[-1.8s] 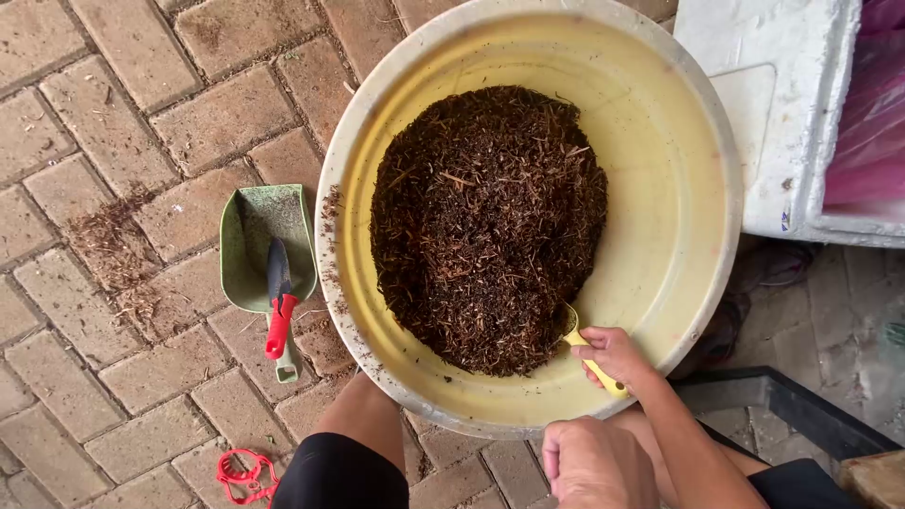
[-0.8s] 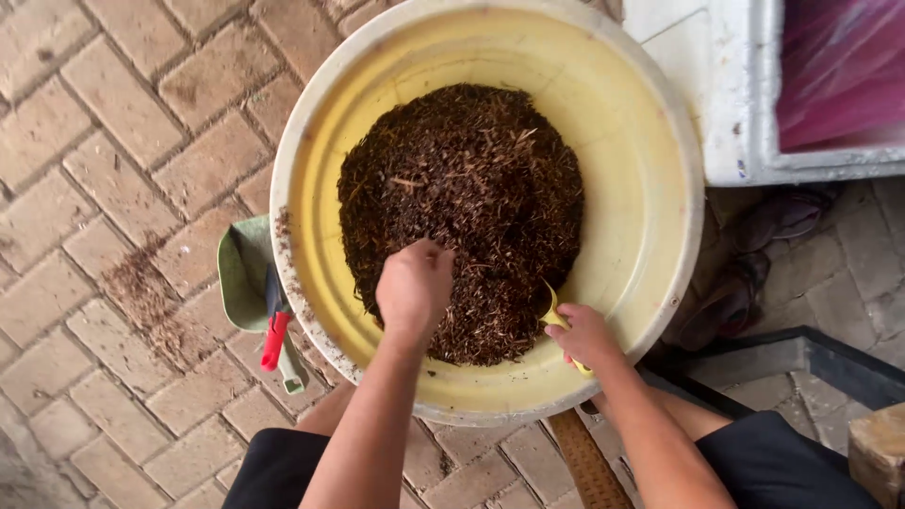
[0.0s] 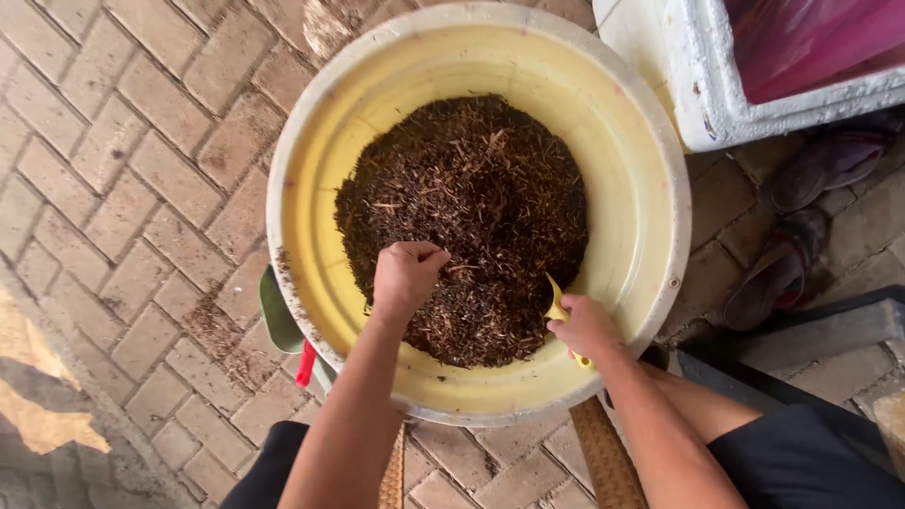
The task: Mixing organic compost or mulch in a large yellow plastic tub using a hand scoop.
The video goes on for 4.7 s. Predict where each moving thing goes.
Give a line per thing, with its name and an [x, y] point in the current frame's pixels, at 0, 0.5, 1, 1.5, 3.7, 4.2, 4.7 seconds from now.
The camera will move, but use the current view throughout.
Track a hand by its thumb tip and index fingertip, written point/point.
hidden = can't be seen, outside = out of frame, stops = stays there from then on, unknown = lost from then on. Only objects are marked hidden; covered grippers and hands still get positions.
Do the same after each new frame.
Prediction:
yellow plastic hand scoop: [560, 311] [565, 295] [571, 298] [566, 314] [563, 307] [549, 312] [542, 251]
thin twig: [455, 266] [212, 272] [254, 398] [267, 370] hidden hidden hidden
dark brown compost pile: [464, 222] [464, 222] [464, 222] [464, 222] [457, 260] [460, 250] [426, 252]
left hand: [441, 253]/[439, 254] [208, 295]/[208, 290] [258, 422]/[263, 420] [282, 401]/[255, 398] unknown
right hand: [549, 325]/[554, 317] [570, 315]/[571, 288] [566, 331]/[579, 297] [561, 348]/[575, 318] [556, 301]/[563, 318] [538, 287]/[537, 303] [550, 269]/[568, 274]

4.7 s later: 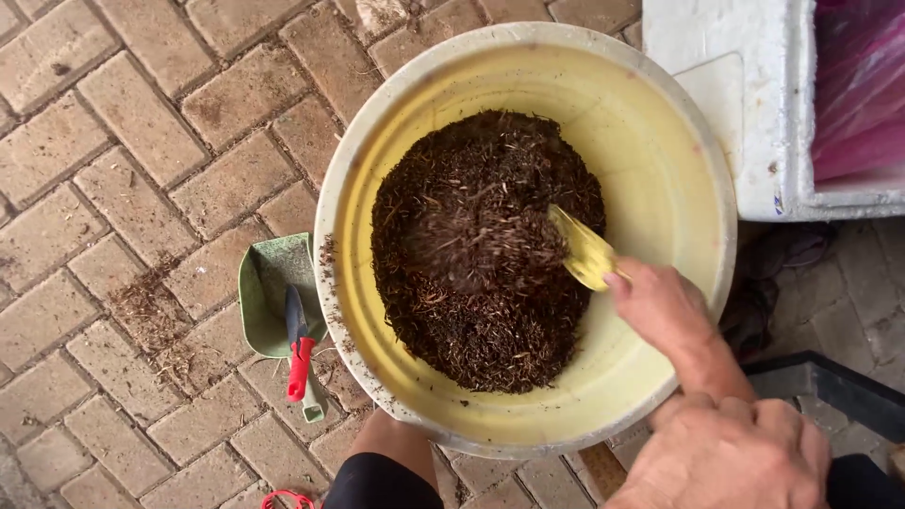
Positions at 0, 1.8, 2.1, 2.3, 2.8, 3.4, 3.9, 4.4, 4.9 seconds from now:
yellow plastic hand scoop: [594, 262] [578, 320] [566, 308] [567, 304] [577, 309] [572, 190] [586, 333] [550, 343] [555, 353]
dark brown compost pile: [486, 250] [491, 239] [491, 243] [499, 234] [498, 236] [488, 234] [482, 236] [490, 233] [502, 226]
right hand: [605, 281]/[616, 287] [569, 307]/[571, 327] [557, 313]/[564, 329] [550, 296]/[551, 312] [566, 287]/[564, 302] [572, 224]/[590, 221] [584, 343]/[597, 361] [542, 327]/[541, 344] [529, 324]/[533, 335]

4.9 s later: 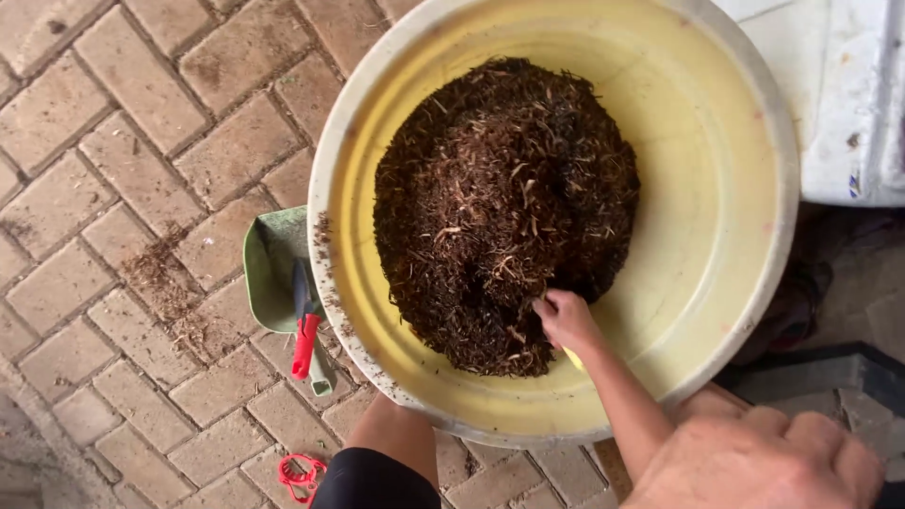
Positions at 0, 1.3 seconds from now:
yellow plastic hand scoop: [561, 336] [639, 271]
dark brown compost pile: [503, 213] [466, 234]
left hand: [812, 447]/[782, 467] [837, 492]/[815, 458]
right hand: [534, 306]/[538, 318] [626, 246]/[628, 270]

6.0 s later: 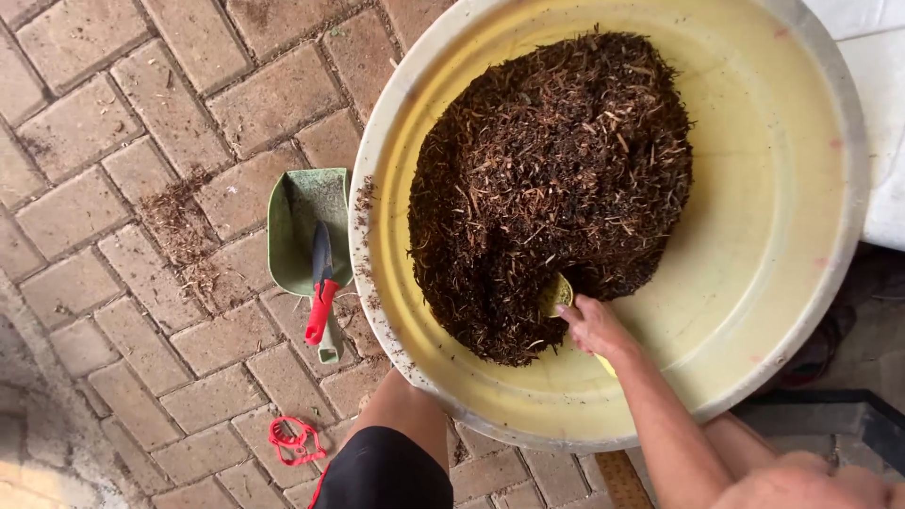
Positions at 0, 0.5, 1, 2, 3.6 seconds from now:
yellow plastic hand scoop: [563, 303] [563, 345] [549, 334] [649, 176] [559, 185]
dark brown compost pile: [546, 191] [551, 195] [536, 204] [534, 199] [574, 195]
right hand: [554, 304]/[563, 316] [540, 295]/[546, 307] [535, 309]/[539, 313] [625, 206]/[638, 219] [545, 218]/[555, 216]

